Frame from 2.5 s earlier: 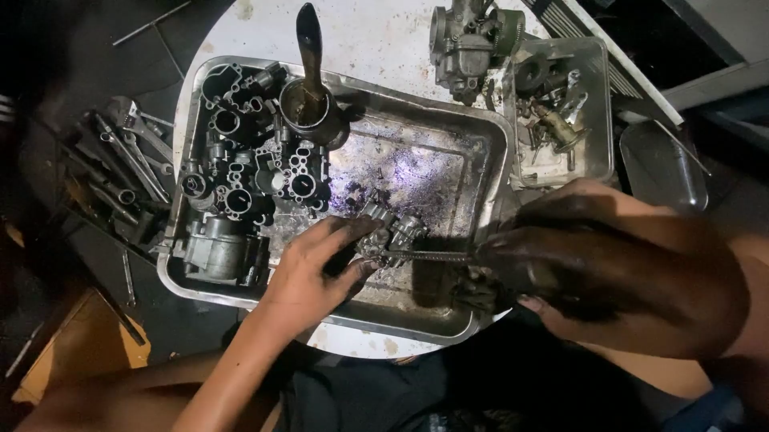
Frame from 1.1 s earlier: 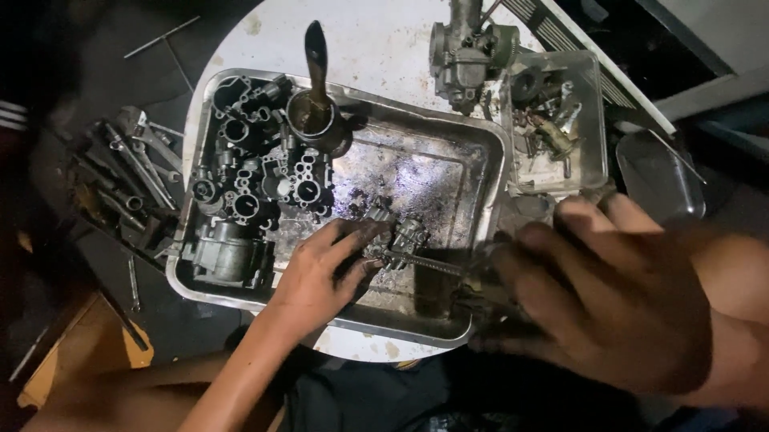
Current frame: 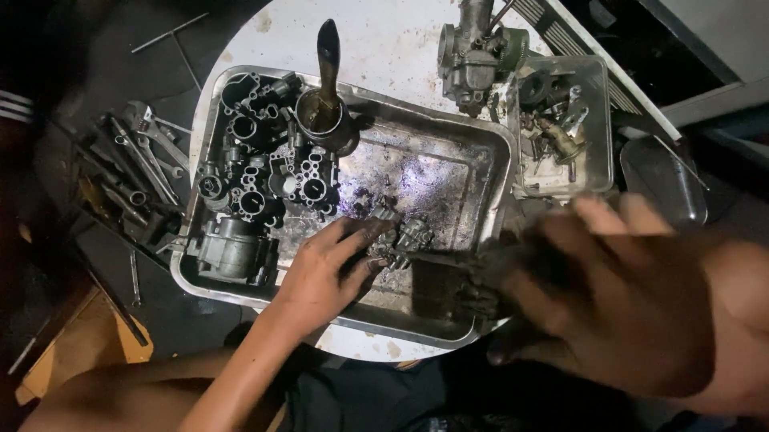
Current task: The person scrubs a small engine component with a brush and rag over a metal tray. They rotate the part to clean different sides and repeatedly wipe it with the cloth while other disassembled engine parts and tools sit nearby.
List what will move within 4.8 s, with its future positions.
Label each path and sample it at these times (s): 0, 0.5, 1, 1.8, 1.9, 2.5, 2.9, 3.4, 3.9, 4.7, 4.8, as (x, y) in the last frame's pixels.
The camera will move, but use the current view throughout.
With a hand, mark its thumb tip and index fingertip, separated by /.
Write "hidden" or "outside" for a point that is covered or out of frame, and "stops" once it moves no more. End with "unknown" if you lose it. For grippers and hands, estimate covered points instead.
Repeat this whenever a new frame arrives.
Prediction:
long screwdriver with dark handle: (475, 266) (478, 264) (472, 273) (471, 281) (473, 275) (475, 275) (474, 283) (471, 285) (472, 285) (466, 291) (465, 284)
right hand: (486, 363)/(520, 278) (485, 308)/(526, 242) (496, 319)/(517, 237) (492, 339)/(513, 269) (490, 343)/(486, 265) (497, 306)/(503, 273) (519, 311)/(492, 284) (491, 343)/(476, 292) (477, 344)/(495, 262) (501, 313)/(490, 278) (492, 321)/(535, 265)

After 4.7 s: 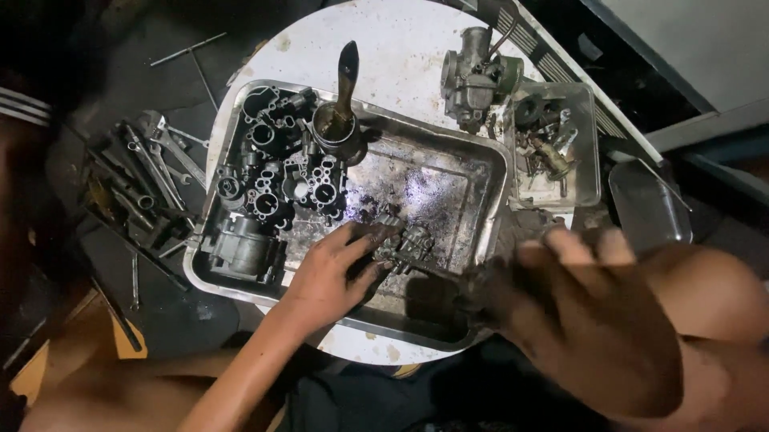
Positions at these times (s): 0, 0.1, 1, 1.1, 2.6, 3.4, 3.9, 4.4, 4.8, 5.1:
small metal carburetor body: (401, 245) (402, 245) (403, 244) (402, 245) (406, 244) (384, 255) (407, 252) (414, 251) (405, 280) (407, 293)
long screwdriver with dark handle: (469, 282) (468, 279) (473, 279) (470, 282) (521, 166) (446, 182) (432, 170) stops
left hand: (376, 267)/(380, 242) (376, 267)/(382, 240) (377, 268)/(377, 244) (377, 267)/(379, 243) (379, 256)/(382, 224) (367, 278)/(356, 259) (377, 265)/(370, 257) (401, 280)/(381, 255) (397, 309)/(381, 290) (374, 314)/(381, 290)
right hand: (499, 309)/(490, 273) (491, 319)/(530, 265) (495, 321)/(518, 254) (508, 327)/(483, 285) (540, 179)/(551, 132) (459, 218)/(457, 192) (419, 285)/(407, 221) (435, 281)/(431, 216) (442, 299)/(417, 235) (457, 265)/(409, 220)

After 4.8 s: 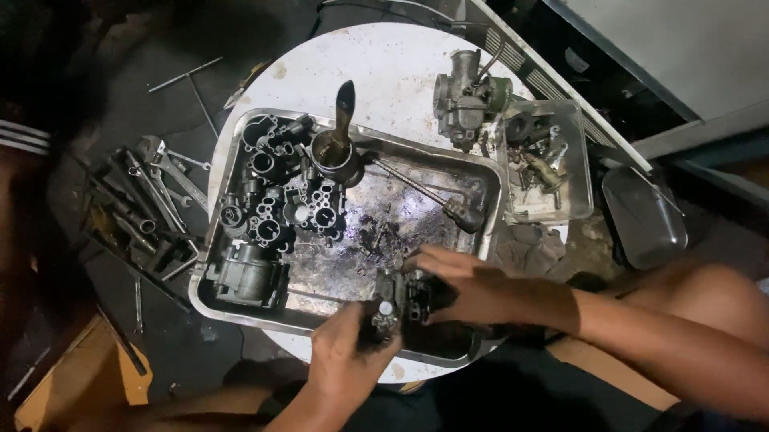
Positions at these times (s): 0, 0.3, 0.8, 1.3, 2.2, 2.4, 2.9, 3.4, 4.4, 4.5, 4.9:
small metal carburetor body: (401, 299) (404, 311) (393, 300) (382, 273) (392, 271) (391, 270) (401, 265) (404, 272) stops
left hand: (395, 328)/(379, 311) (373, 333)/(379, 310) (389, 320)/(371, 307) (375, 294)/(360, 264) (389, 292)/(370, 273) (391, 296)/(368, 269) (394, 290)/(380, 267) (397, 300)/(386, 275) (409, 309)/(398, 274) stops
right hand: (439, 316)/(411, 254) (452, 282)/(403, 240) (409, 227)/(383, 236) (432, 249)/(417, 245) (412, 253)/(410, 248) (412, 258)/(416, 256) (433, 262)/(415, 239) (446, 268)/(421, 250) (448, 288)/(421, 271) stops

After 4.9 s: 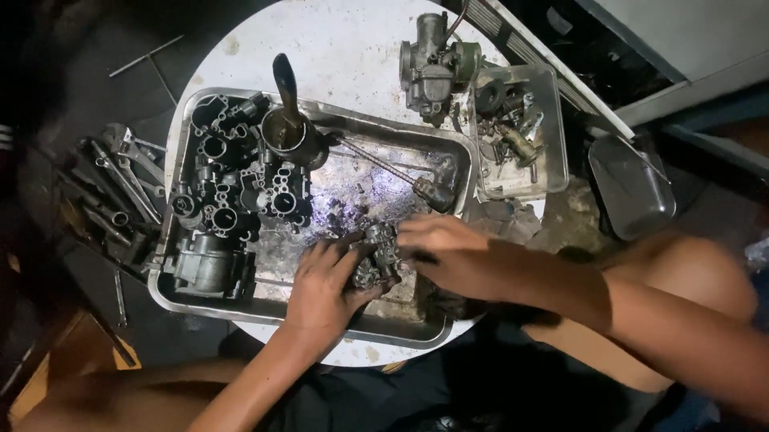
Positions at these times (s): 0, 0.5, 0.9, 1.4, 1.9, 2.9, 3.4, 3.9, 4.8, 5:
small metal carburetor body: (377, 257) (376, 257) (374, 258) (373, 257) (368, 250) (373, 257) (365, 261) (355, 255) (371, 264) (367, 262)
paintbrush with yellow label: (287, 97) (287, 97) (287, 97) (287, 97) (287, 97) (287, 97) (267, 99) (429, 209) (430, 192) (433, 203)
left hand: (378, 290)/(371, 254) (383, 287)/(364, 255) (385, 286)/(366, 256) (379, 285)/(367, 255) (371, 283)/(363, 240) (371, 296)/(358, 255) (359, 292)/(353, 250) (361, 288)/(353, 241) (368, 290)/(357, 251) (368, 292)/(356, 251)
right hand: (420, 262)/(391, 245) (408, 263)/(387, 234) (402, 261)/(387, 238) (405, 256)/(382, 241) (423, 246)/(400, 219) (357, 159)/(372, 95) (252, 109)/(253, 93) (446, 215)/(452, 204) (458, 172)/(463, 167) (456, 186)/(455, 172)

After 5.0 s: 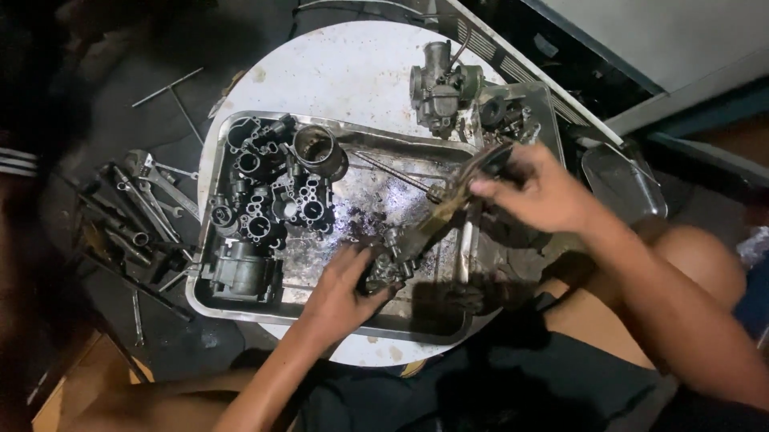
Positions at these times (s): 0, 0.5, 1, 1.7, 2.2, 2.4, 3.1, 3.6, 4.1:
small metal carburetor body: (389, 263) (389, 254) (385, 256) (396, 265) (394, 283) (395, 284) (386, 281) (390, 280) (393, 281)
paintbrush with yellow label: (452, 202) (466, 194) (455, 207) (464, 179) (429, 188) (426, 177) stops
left hand: (391, 291)/(379, 253) (387, 290)/(380, 248) (384, 291)/(377, 247) (387, 294)/(386, 265) (395, 313)/(387, 280) (397, 313)/(386, 281) (391, 311)/(381, 277) (394, 308)/(382, 274) (396, 310)/(386, 272)
right hand: (470, 188)/(467, 176) (480, 185)/(478, 179) (471, 220)/(468, 211) (480, 174)/(483, 161) (427, 193)/(430, 180) (437, 196)/(429, 202) (407, 251)/(404, 250) (413, 276)/(414, 273) (414, 279)/(411, 270)

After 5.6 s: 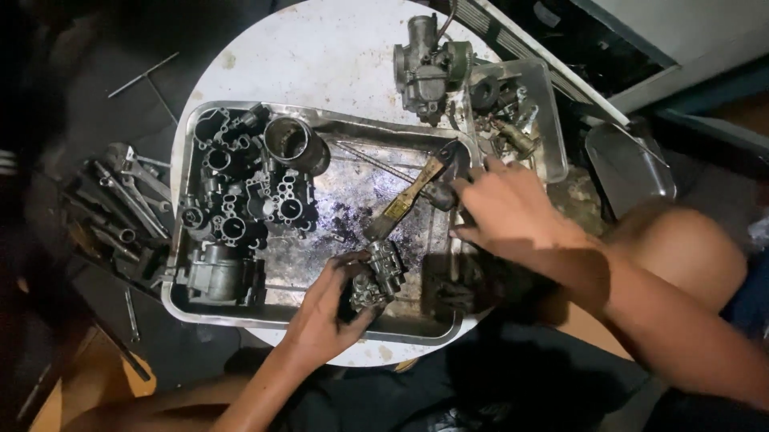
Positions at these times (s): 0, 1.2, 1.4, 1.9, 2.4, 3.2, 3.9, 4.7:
long screwdriver with dark handle: (399, 175) (467, 201) (458, 205) (440, 226) (440, 233) (430, 247) (429, 251) (425, 260)
left hand: (374, 307)/(361, 262) (376, 312)/(361, 268) (376, 311)/(360, 269) (378, 307)/(336, 272) (380, 309)/(339, 272) (381, 303)/(338, 261) (377, 306)/(333, 272) (377, 308)/(350, 255)
right hand: (454, 238)/(466, 194) (506, 190)/(515, 140) (502, 216)/(511, 156) (511, 233)/(524, 159) (496, 241)/(522, 175) (499, 259)/(512, 194) (490, 277)/(481, 229) (457, 323)/(407, 266)

